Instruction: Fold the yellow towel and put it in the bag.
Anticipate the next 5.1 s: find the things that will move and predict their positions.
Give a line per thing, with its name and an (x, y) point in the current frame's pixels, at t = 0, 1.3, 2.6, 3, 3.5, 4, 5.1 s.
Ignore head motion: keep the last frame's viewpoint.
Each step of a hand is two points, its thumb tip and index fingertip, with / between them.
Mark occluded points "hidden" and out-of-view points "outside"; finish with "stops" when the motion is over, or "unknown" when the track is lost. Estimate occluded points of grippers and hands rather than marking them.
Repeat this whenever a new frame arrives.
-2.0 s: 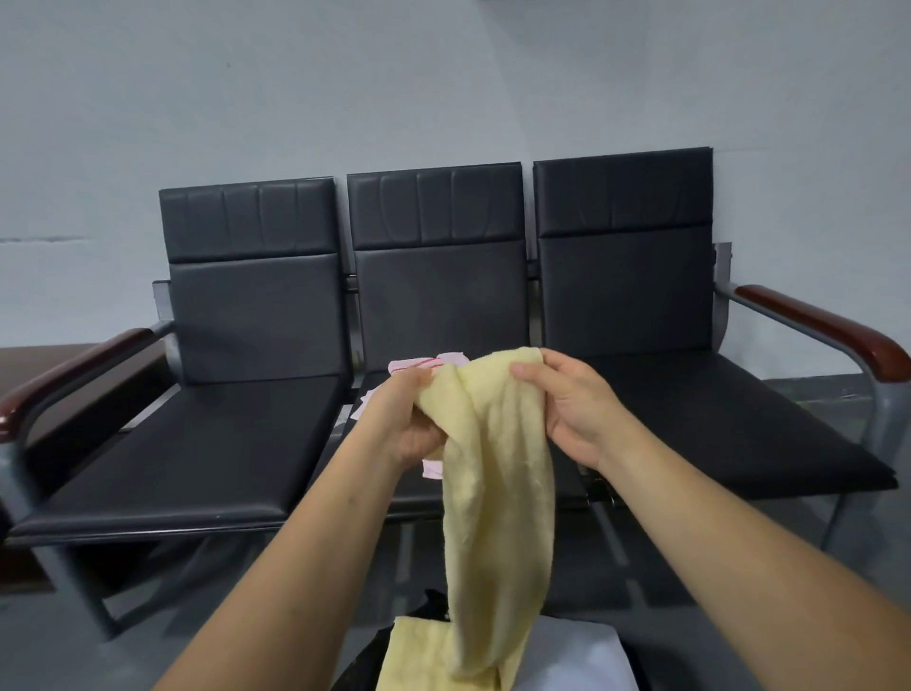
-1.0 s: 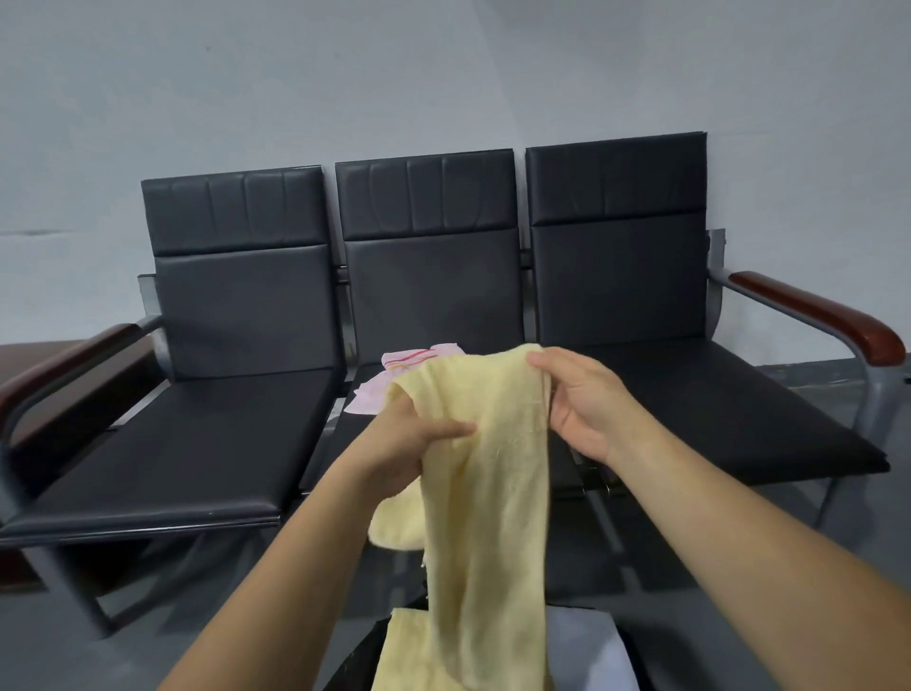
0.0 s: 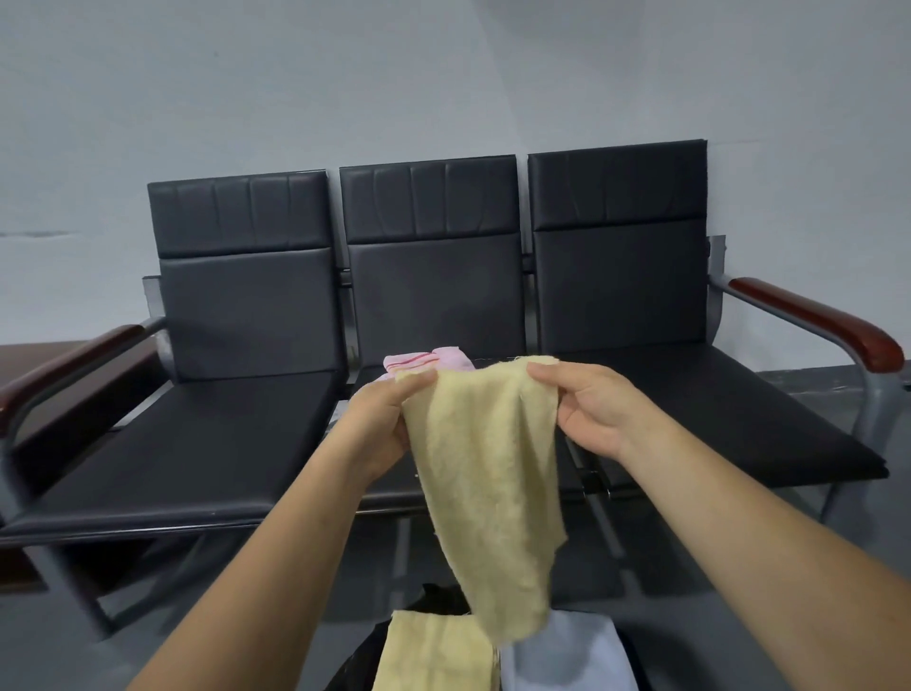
yellow towel: (488, 484) (482, 304) (487, 438) (485, 436) (481, 444) (456, 506) (427, 665)
left hand: (433, 379)/(450, 378) (432, 235)/(427, 229) (458, 392)/(455, 396) (460, 411)/(445, 423) (467, 418)/(464, 424) (435, 482)/(436, 479) (377, 628)/(377, 629)
right hand: (527, 370)/(511, 368) (526, 222)/(527, 214) (521, 406)/(519, 408) (512, 421)/(527, 428) (496, 428)/(502, 435) (490, 495)/(489, 494) (482, 629)/(484, 630)

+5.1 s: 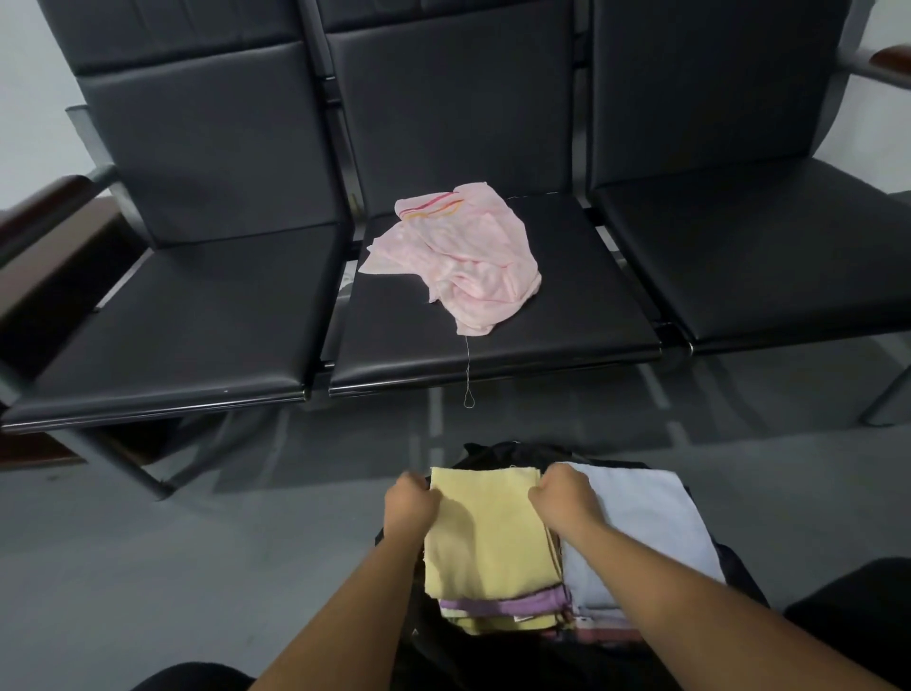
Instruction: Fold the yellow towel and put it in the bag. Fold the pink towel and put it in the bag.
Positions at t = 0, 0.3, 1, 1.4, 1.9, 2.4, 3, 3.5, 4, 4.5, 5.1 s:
yellow towel: (490, 534) (485, 510) stops
plain pink towel: (461, 264) (461, 264) (462, 268) (474, 266) (511, 331) (512, 290) (472, 130) (463, 209) outside (489, 198) (574, 191)
left hand: (427, 494)/(427, 494) (453, 371)/(456, 371) (475, 341)/(472, 341) (487, 290)/(484, 300) (531, 263)/(520, 284) (470, 270)/(468, 280) (354, 77)/(351, 80) (302, 115)/(283, 136) outside unknown
right hand: (542, 493)/(547, 497) (512, 349)/(509, 355) (500, 334)/(497, 328) (519, 285)/(516, 298) (557, 256)/(561, 272) (639, 138)/(622, 146) outside outside unknown

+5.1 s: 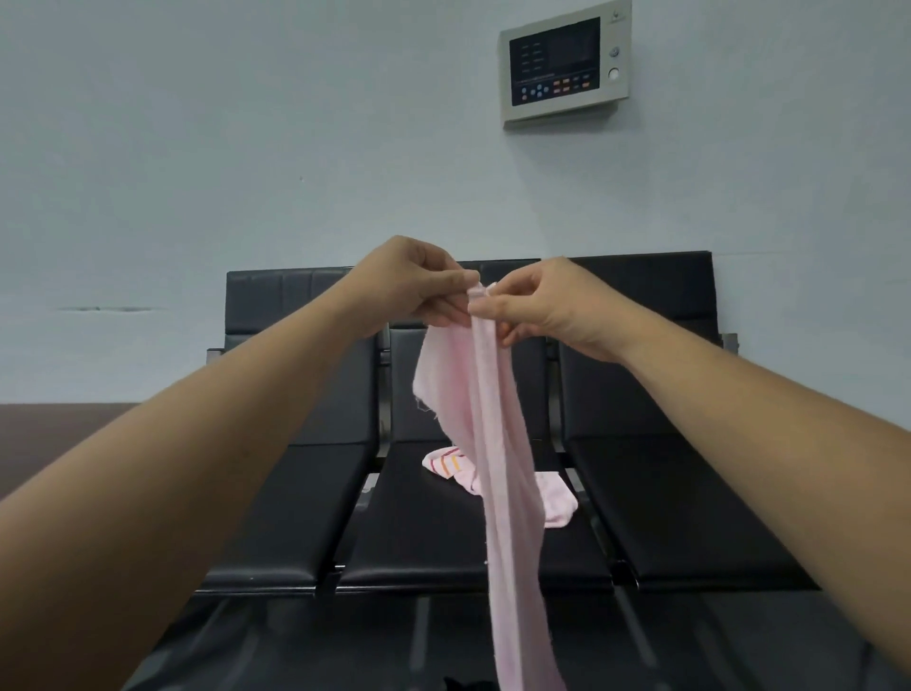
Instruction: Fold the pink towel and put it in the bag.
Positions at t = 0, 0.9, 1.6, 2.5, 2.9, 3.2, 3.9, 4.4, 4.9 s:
plain pink towel: (498, 470) (512, 475) (494, 500) (481, 539) (504, 513) (513, 530) (501, 522) (493, 571) (516, 569)
left hand: (477, 277)/(467, 293) (437, 310)/(429, 318) (461, 307)/(463, 316) (454, 374)/(470, 381) (493, 473)/(493, 476) (479, 454)/(497, 450) (485, 460)/(475, 441) (482, 467)/(476, 470) (454, 452)/(465, 453)
right hand: (469, 309)/(477, 316) (558, 314)/(557, 295) (487, 329)/(478, 320) (497, 443)/(494, 445) (509, 377)/(506, 373) (524, 392)/(524, 395) (520, 432)/(509, 426) (542, 502)/(543, 500) (542, 457)/(527, 458)

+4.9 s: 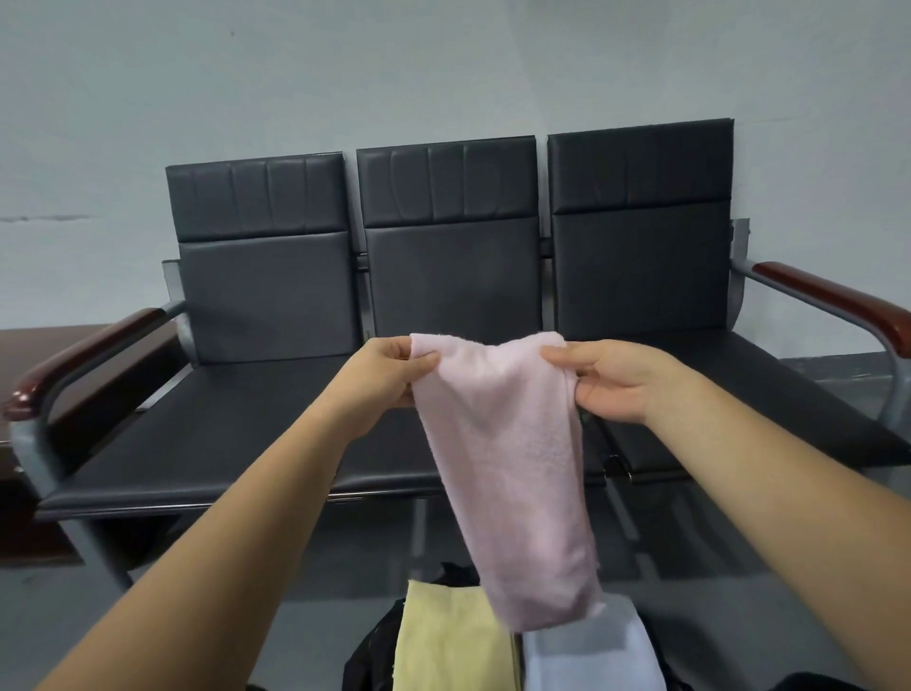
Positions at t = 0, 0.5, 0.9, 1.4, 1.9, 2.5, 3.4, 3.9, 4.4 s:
plain pink towel: (510, 477) (483, 430) (505, 431) (481, 395) (450, 306) (452, 443) (453, 447) (511, 489) (576, 622)
left hand: (438, 357)/(451, 358) (434, 329)/(449, 326) (433, 315)/(447, 328) (424, 307)/(421, 307) (398, 257)/(400, 257) (406, 414)/(403, 416) (431, 415)/(421, 425) (485, 455)/(481, 452) (541, 583)/(539, 574)
right hand: (539, 358)/(522, 360) (541, 312)/(523, 320) (543, 315)/(539, 312) (510, 291)/(527, 286) (489, 248)/(489, 242) (486, 419)/(492, 407) (465, 408)/(483, 411) (537, 473)/(540, 469) (610, 612)/(615, 610)

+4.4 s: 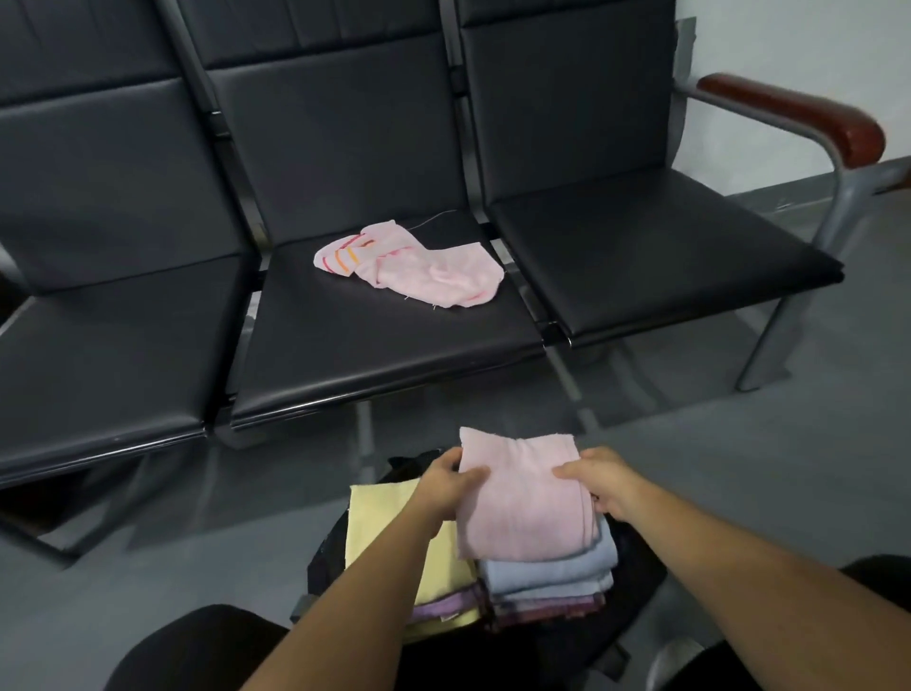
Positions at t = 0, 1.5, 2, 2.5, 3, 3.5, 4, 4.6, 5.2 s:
pink towel with stripes: (413, 266) (413, 266) (410, 279) (419, 286) (438, 283) (359, 367) (407, 352) (416, 365) (472, 381)
left hand: (484, 468)/(481, 459) (410, 319)/(411, 297) (444, 325)/(434, 312) (355, 237)/(367, 246) (345, 94)/(330, 111) (387, 150)/(371, 167) (398, 214)/(384, 172) (419, 112)/(421, 147) (452, 140)/(439, 181)
right hand: (556, 479)/(561, 475) (484, 301)/(487, 265) (456, 300)/(471, 310) (448, 211)/(451, 234) outside/(422, 70) (464, 195)/(468, 192) (462, 165)/(471, 172) (438, 157)/(441, 178) (439, 155)/(439, 180)

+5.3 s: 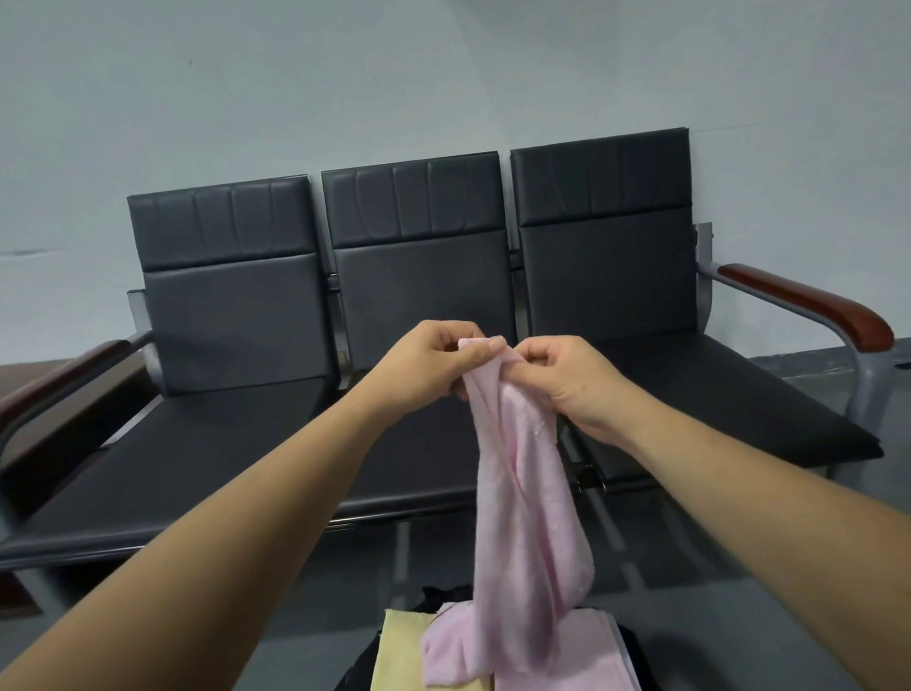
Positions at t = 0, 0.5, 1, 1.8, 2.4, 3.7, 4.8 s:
pink towel with stripes: (520, 513) (490, 494) (482, 488) (473, 487) (493, 469) (485, 427) (493, 479)
left hand: (504, 340)/(488, 374) (401, 332)/(399, 354) (367, 351)/(385, 361) (471, 337)/(461, 356) (429, 357)/(408, 381) (473, 403)/(481, 391) (484, 444)/(475, 415)
right hand: (493, 362)/(496, 377) (593, 431)/(601, 434) (597, 378)/(590, 380) (478, 342)/(468, 346) (541, 325)/(530, 323) (486, 280)/(477, 274) (511, 412)/(506, 408)

